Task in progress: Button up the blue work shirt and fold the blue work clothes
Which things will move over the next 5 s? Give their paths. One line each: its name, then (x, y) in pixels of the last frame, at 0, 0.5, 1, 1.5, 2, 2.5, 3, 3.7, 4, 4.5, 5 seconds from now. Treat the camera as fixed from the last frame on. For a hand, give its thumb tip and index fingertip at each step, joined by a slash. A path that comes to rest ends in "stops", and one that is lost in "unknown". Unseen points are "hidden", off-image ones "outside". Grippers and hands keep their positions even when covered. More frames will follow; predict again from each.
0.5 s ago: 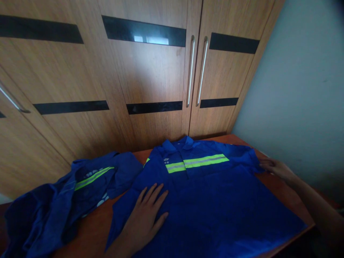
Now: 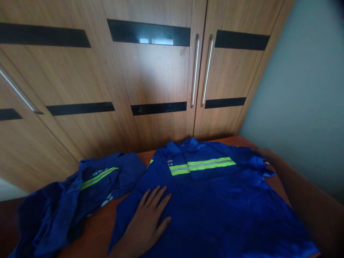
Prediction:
blue work shirt with reflective stripe: (207, 201) (208, 200) (208, 201) (209, 203) (208, 202) (207, 201) (206, 203) (205, 202) (203, 200) (197, 198) (197, 196)
left hand: (168, 217)/(173, 195) (167, 216)/(173, 195) (167, 217)/(173, 196) (167, 217)/(172, 196) (168, 218)/(172, 197) (167, 219)/(172, 196) (167, 218)/(171, 195) (167, 217)/(171, 195) (166, 218)/(171, 196) (156, 160)/(152, 157) (159, 156)/(159, 155)
right hand: (251, 148)/(257, 154) (246, 136)/(247, 138) (236, 164)/(230, 154) (263, 177)/(248, 166) (264, 178)/(252, 168) (248, 180)/(235, 169) (228, 170)/(222, 166) (221, 163)/(221, 156) (211, 156)/(212, 150) (221, 147)/(220, 144) (215, 151)/(214, 150)

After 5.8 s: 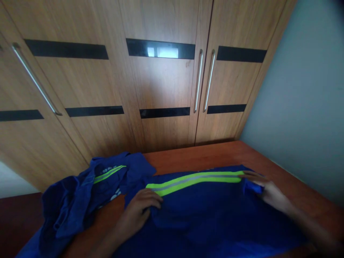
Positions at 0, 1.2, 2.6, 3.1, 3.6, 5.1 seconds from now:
blue work shirt with reflective stripe: (204, 211) (208, 220) (210, 216) (227, 217) (184, 220) (177, 232)
left hand: (151, 205)/(162, 208) (177, 234)/(195, 223) (220, 237)/(211, 199) (233, 239)/(213, 194) unknown

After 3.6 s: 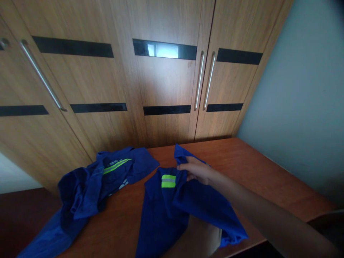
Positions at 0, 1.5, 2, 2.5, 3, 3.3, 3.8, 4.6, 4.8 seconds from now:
blue work shirt with reflective stripe: (188, 201) (178, 215) (178, 215) (181, 216) (181, 216) (182, 217) (179, 214) (210, 190) (218, 180)
right hand: (174, 169)/(176, 166) (163, 198)/(163, 189) (166, 188)/(164, 177) (146, 201)/(151, 185) (148, 228)/(136, 223) (160, 208)/(152, 213) (186, 198)/(186, 180) (214, 177)/(211, 165) (216, 173)/(218, 163)

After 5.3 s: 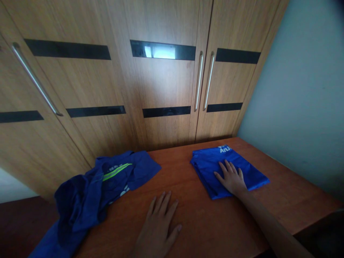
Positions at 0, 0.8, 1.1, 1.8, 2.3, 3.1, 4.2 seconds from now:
blue work shirt with reflective stripe: (227, 171) (231, 158) (231, 158) (241, 160) stops
blue work jacket with reflective stripe: (98, 192) (98, 192) (98, 192) (115, 197) (125, 200) (147, 207) (156, 195)
right hand: (216, 172)/(220, 162) (222, 160)/(225, 153) (222, 161)/(224, 154) (222, 166)/(226, 159) (220, 165)/(223, 158) (205, 175)/(200, 171) (200, 142)/(201, 130)

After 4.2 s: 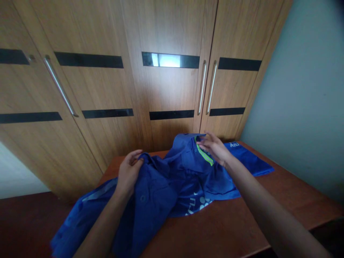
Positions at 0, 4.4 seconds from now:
blue work jacket with reflective stripe: (161, 190) (185, 196)
left hand: (146, 158)/(142, 151) (114, 186)/(121, 179)
right hand: (202, 143)/(204, 132) outside/(142, 224)

